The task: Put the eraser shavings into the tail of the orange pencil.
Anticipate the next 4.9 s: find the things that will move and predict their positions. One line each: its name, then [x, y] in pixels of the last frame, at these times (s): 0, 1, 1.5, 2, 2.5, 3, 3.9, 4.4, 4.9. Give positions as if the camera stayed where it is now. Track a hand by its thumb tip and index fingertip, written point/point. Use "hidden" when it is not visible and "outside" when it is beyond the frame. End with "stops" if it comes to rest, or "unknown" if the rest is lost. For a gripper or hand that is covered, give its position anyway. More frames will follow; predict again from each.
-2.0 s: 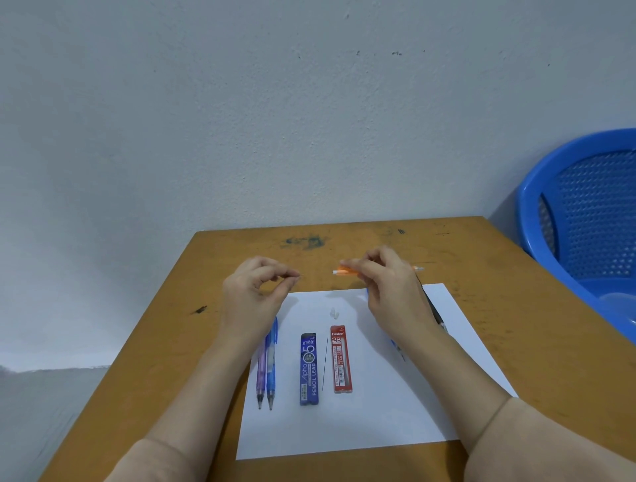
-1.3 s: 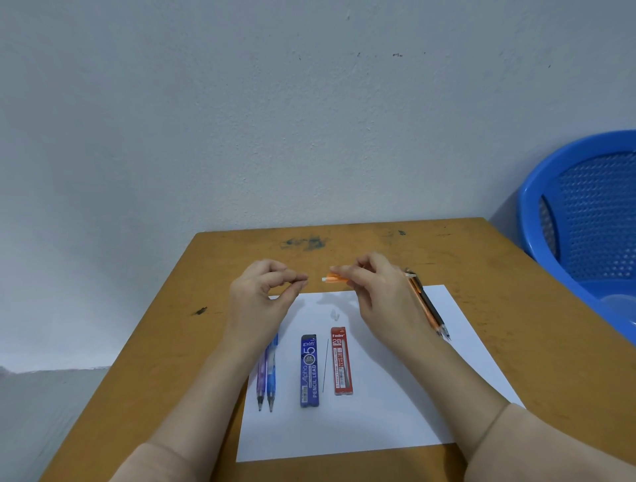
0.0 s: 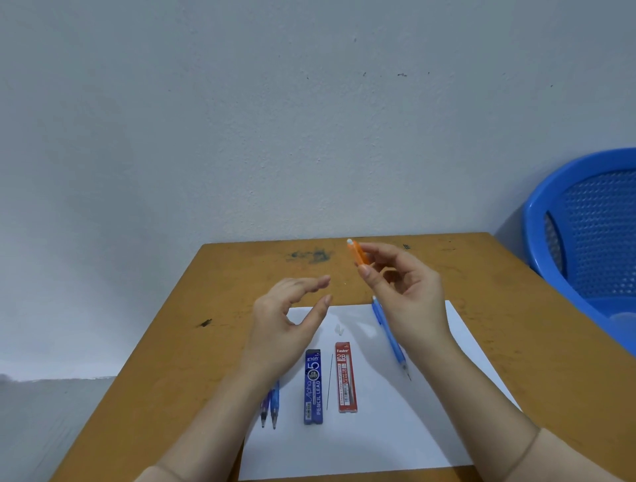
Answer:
orange mechanical pencil: [364, 261] [310, 280] [308, 281] [308, 288] [312, 290] [313, 288] [312, 290] [306, 286] [304, 286]
tiny white eraser: [341, 333] [341, 333] [339, 332] [351, 294] [359, 276] [359, 274] [355, 281] [348, 269] [346, 269]
left hand: [330, 297]/[330, 276] [307, 294]/[306, 279] [304, 293]/[304, 278] [303, 294]/[303, 281] [304, 297]/[306, 284] [305, 298]/[305, 284] [301, 297]/[303, 286] [297, 293]/[297, 282] [296, 293]/[295, 280]
right hand: [358, 266]/[358, 243] [360, 301]/[349, 291] [334, 321]/[340, 318] [355, 289]/[354, 290] [363, 273]/[363, 268] [361, 273]/[361, 269] [357, 279]/[357, 276] [357, 287]/[353, 268] [335, 319]/[328, 310]

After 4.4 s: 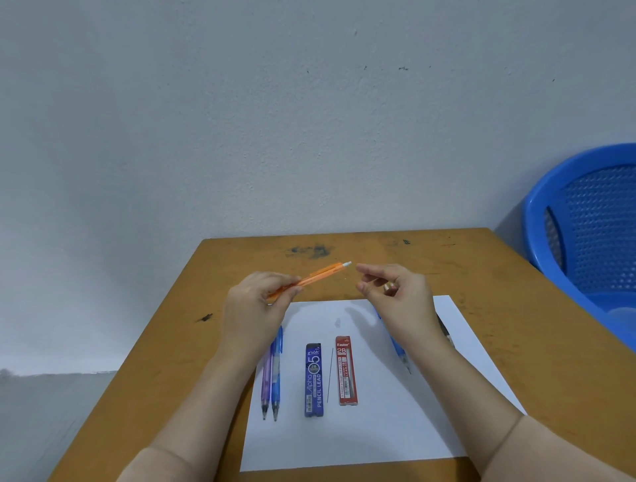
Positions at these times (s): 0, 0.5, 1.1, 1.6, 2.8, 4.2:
orange mechanical pencil: [306, 281] [304, 281] [308, 283] [315, 286] [361, 284] [383, 288]
small clear pencil cap: [338, 322] [338, 322] [361, 277] [361, 273] [401, 257] [428, 271]
left hand: [298, 288]/[298, 277] [297, 288]/[296, 275] [299, 291]/[299, 279] [305, 295]/[305, 282] [338, 303]/[333, 299] [300, 268]/[342, 313]
right hand: [358, 282]/[354, 263] [335, 314]/[329, 305] [363, 273]/[362, 265] [364, 270]/[364, 259] [390, 253]/[378, 259] [426, 263]/[417, 277]

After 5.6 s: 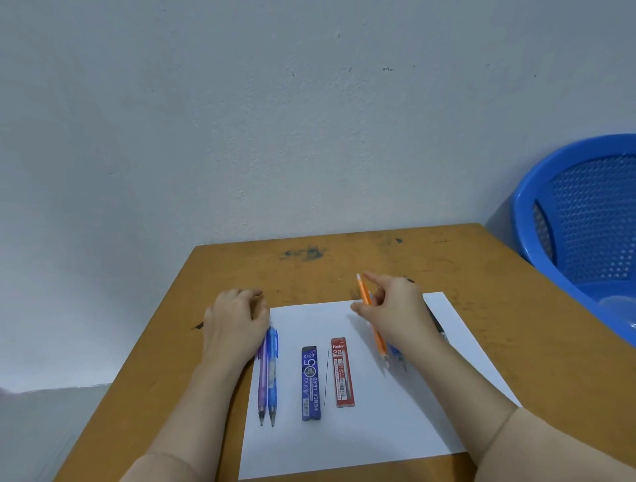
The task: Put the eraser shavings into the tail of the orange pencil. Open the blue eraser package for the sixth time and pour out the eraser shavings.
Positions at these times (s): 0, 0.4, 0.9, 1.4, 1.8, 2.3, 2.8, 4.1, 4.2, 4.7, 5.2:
orange mechanical pencil: [373, 318] [363, 320] [367, 333] [383, 332] [380, 334] [372, 339] stops
blue pencil lead case: [310, 383] [310, 383] [310, 383] [310, 383] [310, 383] [310, 382] [313, 321] [320, 300] [319, 301] [319, 302] [292, 289]
left hand: [264, 296]/[258, 284] [263, 300]/[254, 284] [254, 301]/[245, 287] [254, 300]/[246, 287] [253, 301]/[246, 288] [253, 300]/[247, 288] [286, 278]/[288, 268] [322, 309]/[322, 290] [323, 310]/[322, 292] [321, 313]/[319, 290] [295, 298]/[289, 274]
right hand: [352, 296]/[363, 262] [353, 303]/[350, 293] [351, 300]/[346, 285] [366, 297]/[359, 288] [320, 333]/[315, 313] [299, 415]/[295, 337] [318, 308]/[321, 287] [344, 292]/[335, 276] [345, 290]/[334, 278] [348, 283]/[333, 279] [326, 372]/[321, 314]

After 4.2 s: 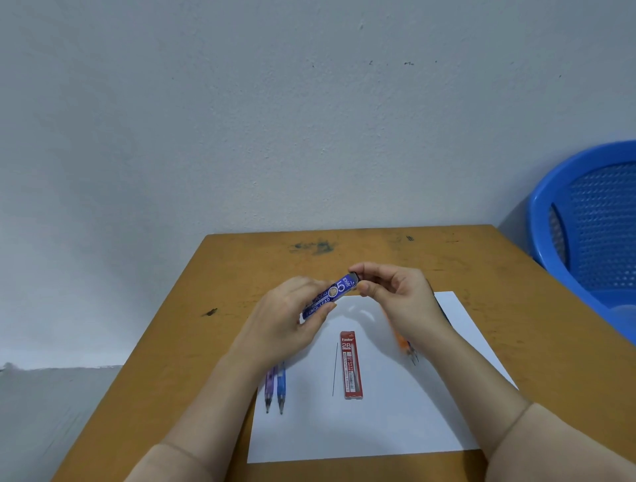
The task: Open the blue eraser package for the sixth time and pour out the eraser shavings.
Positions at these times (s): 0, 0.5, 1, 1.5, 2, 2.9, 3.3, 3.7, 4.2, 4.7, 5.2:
blue pencil lead case: [331, 293] [331, 294] [304, 280] [302, 280] [301, 278] [300, 279] [300, 279] [300, 279] [276, 275] [264, 273] [263, 272]
red pencil lead case: [351, 365] [351, 365] [351, 365] [363, 348] stops
thin pencil lead: [335, 370] [335, 370] [335, 370] [335, 370] [333, 375] [313, 365] [312, 339] [311, 315] [296, 307] [295, 306] [287, 302]
left hand: [335, 302]/[334, 284] [333, 304]/[331, 282] [306, 289]/[301, 265] [305, 289]/[300, 266] [305, 288]/[298, 264] [304, 288]/[298, 265] [304, 288]/[298, 265] [305, 288]/[299, 263] [277, 281]/[271, 267] [264, 277]/[257, 265] [264, 277]/[258, 263]
right hand: [357, 284]/[347, 271] [360, 277]/[346, 272] [335, 363]/[331, 306] [352, 346]/[341, 310] [332, 360]/[324, 358] [322, 345]/[314, 352] [342, 322]/[329, 331] [344, 306]/[327, 307] [332, 295]/[321, 293] [305, 295]/[299, 290] [308, 300]/[304, 303]

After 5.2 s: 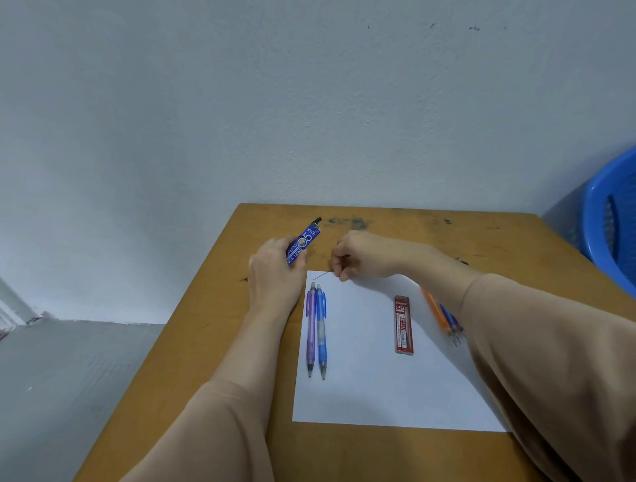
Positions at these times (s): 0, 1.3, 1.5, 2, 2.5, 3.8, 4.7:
blue pencil lead case: [301, 244] [299, 242] [299, 243] [302, 244] [313, 246] [350, 261] [351, 262]
thin pencil lead: [324, 274] hidden hidden hidden hidden [382, 258] [383, 259]
left hand: [304, 247]/[297, 234] [300, 248]/[291, 233] [302, 247]/[292, 232] [305, 249]/[296, 234] [315, 251]/[308, 235] [351, 268]/[352, 249] [353, 270]/[352, 249]
right hand: [344, 274]/[341, 277] [355, 257]/[346, 262] [355, 261]/[338, 261] [365, 262]/[347, 272] [375, 259]/[361, 256] [391, 254]/[388, 236] [393, 255]/[390, 234]

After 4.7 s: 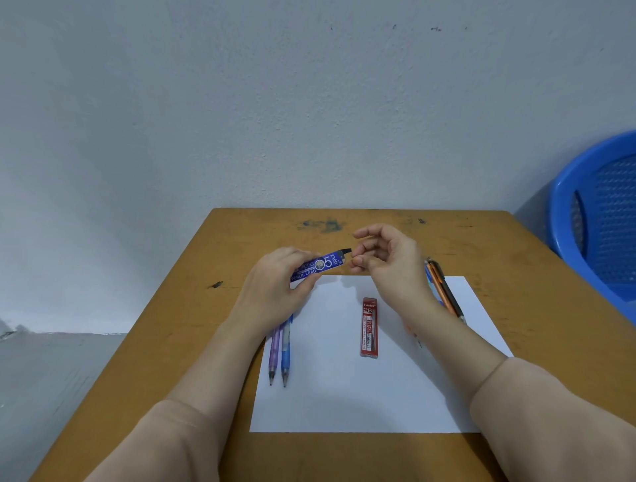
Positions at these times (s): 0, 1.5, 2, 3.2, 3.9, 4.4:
right hand: [360, 257]/[354, 236] [348, 254]/[354, 230] [367, 257]/[355, 229] [351, 245]/[346, 240] [355, 253]/[346, 219] [341, 248]/[345, 220]

